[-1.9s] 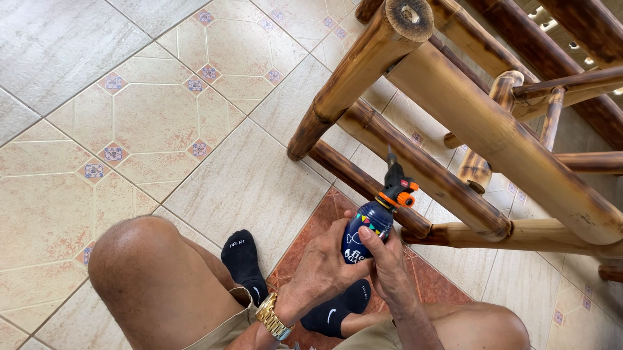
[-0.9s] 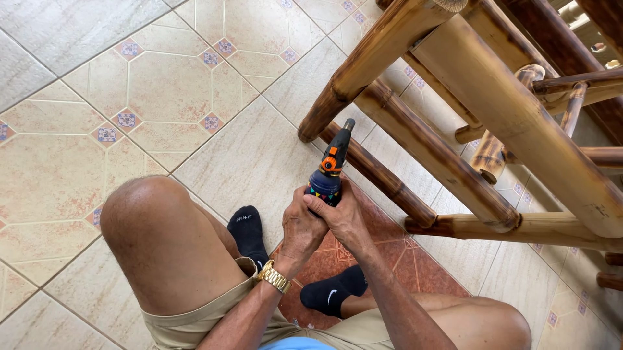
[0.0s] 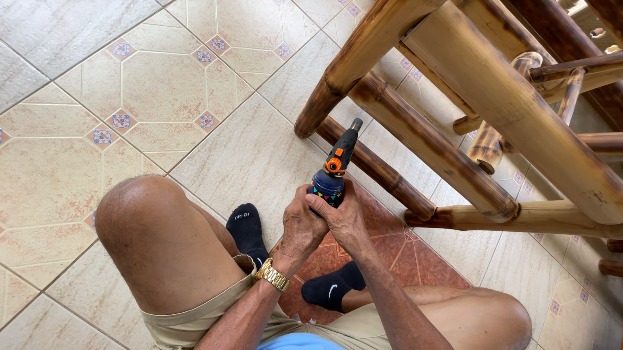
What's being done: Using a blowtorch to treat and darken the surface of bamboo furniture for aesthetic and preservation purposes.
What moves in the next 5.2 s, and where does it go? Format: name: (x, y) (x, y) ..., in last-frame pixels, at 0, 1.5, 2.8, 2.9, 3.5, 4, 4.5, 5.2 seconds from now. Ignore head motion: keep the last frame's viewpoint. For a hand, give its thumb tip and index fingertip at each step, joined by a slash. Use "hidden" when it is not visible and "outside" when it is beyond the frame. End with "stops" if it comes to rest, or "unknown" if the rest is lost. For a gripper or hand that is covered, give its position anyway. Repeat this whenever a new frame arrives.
blowtorch with blue gas canister: (334, 169) (351, 190) (367, 203) (369, 204) (376, 208) (382, 213) (389, 219) (396, 223)
left hand: (334, 202)/(316, 188) (346, 225)/(330, 208) (362, 240)/(348, 223) (362, 241)/(349, 223) (369, 245)/(355, 223) (375, 248)/(361, 229) (380, 254)/(368, 232) (384, 255)/(373, 237)
right hand: (309, 198)/(323, 185) (324, 217)/(337, 204) (341, 229)/(351, 215) (342, 230)/(353, 215) (349, 234)/(360, 218) (356, 238)/(366, 223) (363, 242)/(372, 226) (370, 246)/(378, 233)

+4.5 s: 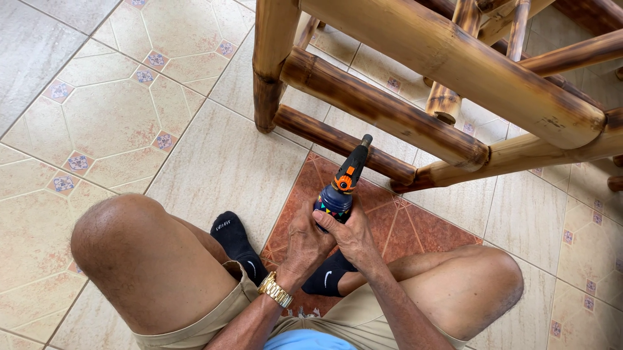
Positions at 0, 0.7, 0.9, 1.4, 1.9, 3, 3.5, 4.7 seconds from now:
blowtorch with blue gas canister: (343, 185) (351, 187) (352, 188) (358, 189) (361, 192) (372, 198) (379, 202) (391, 207)
left hand: (340, 222)/(324, 204) (345, 222)/(331, 207) (346, 224)/(333, 208) (352, 226)/(337, 206) (357, 229)/(340, 206) (367, 234)/(351, 215) (375, 239)/(357, 217) (381, 244)/(364, 222)
right hand: (317, 215)/(332, 196) (326, 217)/(340, 201) (327, 218)/(341, 201) (332, 219)/(345, 202) (336, 221)/(350, 203) (350, 226)/(360, 207) (355, 229)/(365, 212) (366, 232)/(376, 216)

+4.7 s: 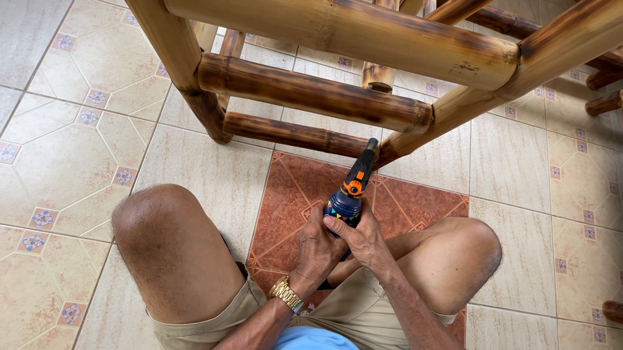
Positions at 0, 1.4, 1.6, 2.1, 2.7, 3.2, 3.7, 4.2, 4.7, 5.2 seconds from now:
blowtorch with blue gas canister: (352, 190) (366, 191) (369, 191) (380, 191) (385, 196) (395, 194) (387, 192) (390, 188) (369, 192) (387, 191)
left hand: (350, 228)/(330, 210) (366, 233)/(343, 208) (367, 233)/(345, 207) (372, 230)/(355, 207) (371, 238)/(355, 215) (374, 227)/(363, 213) (372, 231)/(355, 216) (372, 227)/(358, 212) (351, 227)/(338, 211) (362, 219)/(358, 202)
right hand: (329, 221)/(342, 201) (342, 220)/(354, 202) (344, 220)/(355, 203) (352, 217)/(366, 201) (359, 220)/(368, 207) (367, 214)/(376, 208) (359, 215)/(371, 206) (362, 214)/(374, 202) (340, 215)/(357, 201) (358, 203)/(369, 200)

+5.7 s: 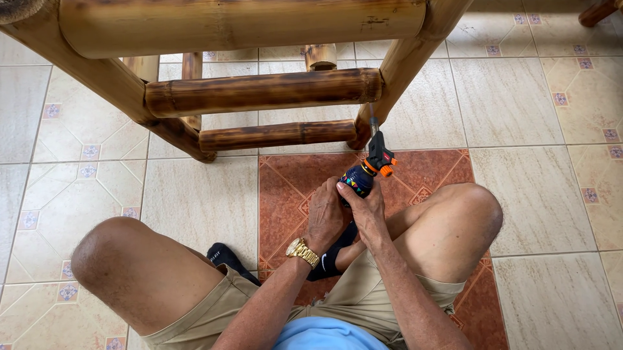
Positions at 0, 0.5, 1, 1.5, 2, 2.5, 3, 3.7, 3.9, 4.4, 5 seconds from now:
blowtorch with blue gas canister: (367, 167) (371, 166) (361, 171) (362, 175) (347, 179) (342, 178) (335, 178) (321, 178) (318, 177) (311, 178) (293, 179)
left hand: (352, 202)/(340, 184) (353, 197)/(345, 179) (347, 201)/(336, 184) (347, 205)/(334, 186) (341, 213)/(324, 192) (337, 212)/(320, 193) (333, 213)/(314, 194) (323, 212)/(300, 193) (320, 212)/(299, 193) (313, 212)/(292, 194) (304, 213)/(281, 200)
right hand: (341, 187)/(356, 182) (344, 184)/(359, 178) (335, 190)/(351, 183) (334, 194)/(350, 185) (323, 199)/(338, 187) (318, 199)/(334, 186) (312, 201)/(328, 187) (299, 203)/(315, 189) (296, 202)/(312, 188) (290, 203)/(307, 190) (276, 208)/(288, 195)

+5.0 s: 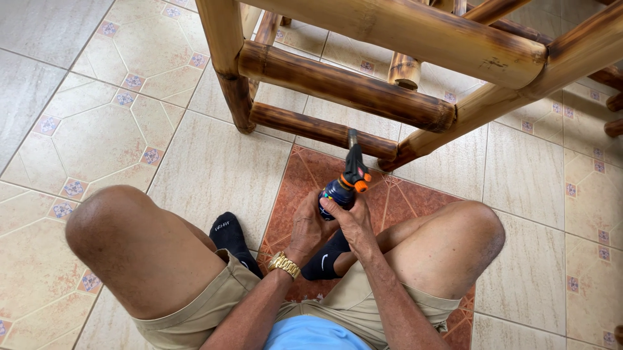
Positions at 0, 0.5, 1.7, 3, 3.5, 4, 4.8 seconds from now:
blowtorch with blue gas canister: (346, 182) (330, 190) (320, 177) (296, 171) (290, 168) (282, 165) (270, 159)
left hand: (345, 217)/(328, 197) (332, 218)/(314, 210) (324, 204)/(305, 191) (306, 196)/(285, 186) (298, 191)/(282, 185) (293, 189)/(276, 183) (282, 182)/(264, 178)
right hand: (323, 203)/(332, 195) (308, 211)/(322, 200) (300, 202)/(320, 183) (279, 199)/(299, 180) (272, 197)/(292, 176) (264, 195)/(287, 172) (254, 190)/(279, 167)

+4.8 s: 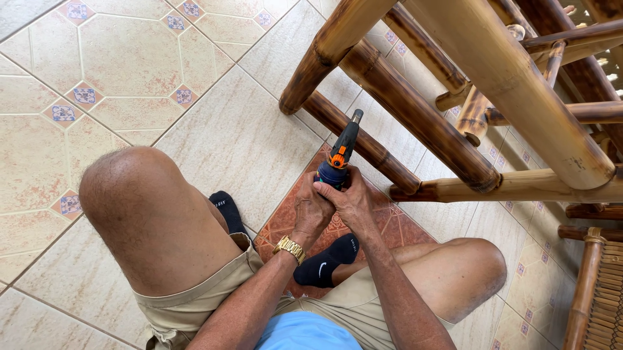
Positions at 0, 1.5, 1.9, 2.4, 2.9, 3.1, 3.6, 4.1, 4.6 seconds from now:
blowtorch with blue gas canister: (338, 160) (330, 144) (355, 163) (318, 138) (304, 114) (306, 116) (312, 129) (319, 138) (324, 141)
left hand: (340, 187)/(321, 176) (328, 171)/(312, 162) (345, 193)/(331, 179) (319, 171)/(304, 157) (300, 141)/(291, 134) (305, 143)/(295, 136) (311, 156)/(299, 146) (319, 166)/(306, 154) (323, 171)/(311, 161)
right hand: (317, 186)/(338, 170) (308, 171)/(328, 156) (328, 187)/(346, 173) (301, 171)/(314, 154) (283, 142)/(306, 130) (285, 144)/(308, 131) (290, 156)/(311, 143) (297, 165)/(316, 149) (302, 169)/(319, 154)

